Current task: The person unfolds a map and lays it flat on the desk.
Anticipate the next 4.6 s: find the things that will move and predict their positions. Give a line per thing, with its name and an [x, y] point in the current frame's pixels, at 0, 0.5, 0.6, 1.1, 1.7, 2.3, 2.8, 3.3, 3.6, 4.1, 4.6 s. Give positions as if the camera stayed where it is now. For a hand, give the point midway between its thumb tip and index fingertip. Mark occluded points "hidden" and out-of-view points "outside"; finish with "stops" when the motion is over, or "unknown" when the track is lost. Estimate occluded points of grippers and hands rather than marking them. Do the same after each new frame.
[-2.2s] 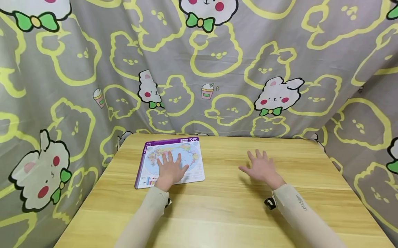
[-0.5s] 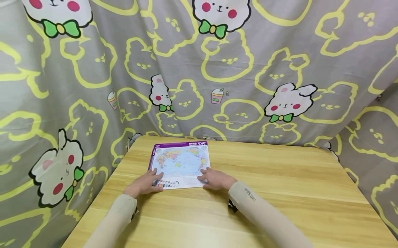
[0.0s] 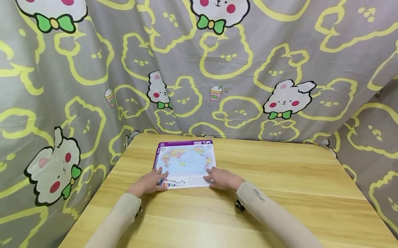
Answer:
foldable world map with purple border: [185, 164] [195, 165] [197, 165] [205, 165] [216, 166] [226, 165] [229, 166] [228, 166] [227, 166] [225, 167] [223, 168]
left hand: [167, 182] [178, 183] [179, 183] [188, 182] [198, 183] [209, 184] [213, 187] [215, 191] [215, 193] [218, 198] [221, 201]
right hand: [207, 184] [218, 187] [220, 187] [228, 188] [240, 190] [251, 188] [253, 185] [254, 183] stops

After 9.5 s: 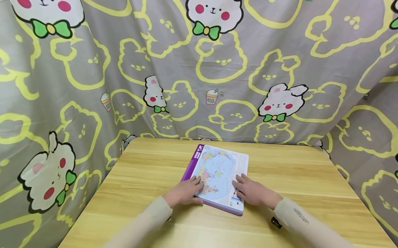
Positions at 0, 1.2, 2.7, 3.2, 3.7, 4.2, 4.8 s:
left hand: [204, 194] [196, 192] unknown
right hand: [235, 189] [233, 207] unknown

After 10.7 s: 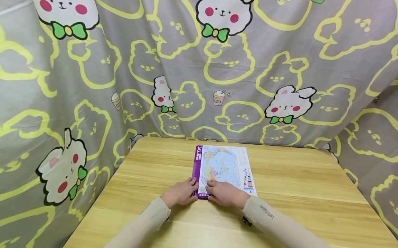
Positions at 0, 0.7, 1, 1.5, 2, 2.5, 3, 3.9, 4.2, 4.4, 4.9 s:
right hand: [207, 195] [211, 189] [214, 185] [217, 182] [222, 179] [227, 176] [234, 173] [248, 169] [252, 168] [255, 167] [263, 167]

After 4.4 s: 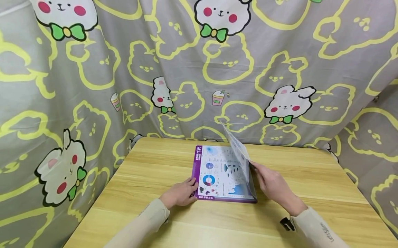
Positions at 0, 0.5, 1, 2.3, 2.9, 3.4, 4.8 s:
foldable world map with purple border: [227, 169] [228, 170] [232, 168] [236, 166] [232, 165] [229, 165] [240, 167]
right hand: [254, 167] [262, 167] [273, 167] [289, 168] [292, 170] [291, 172] [293, 187]

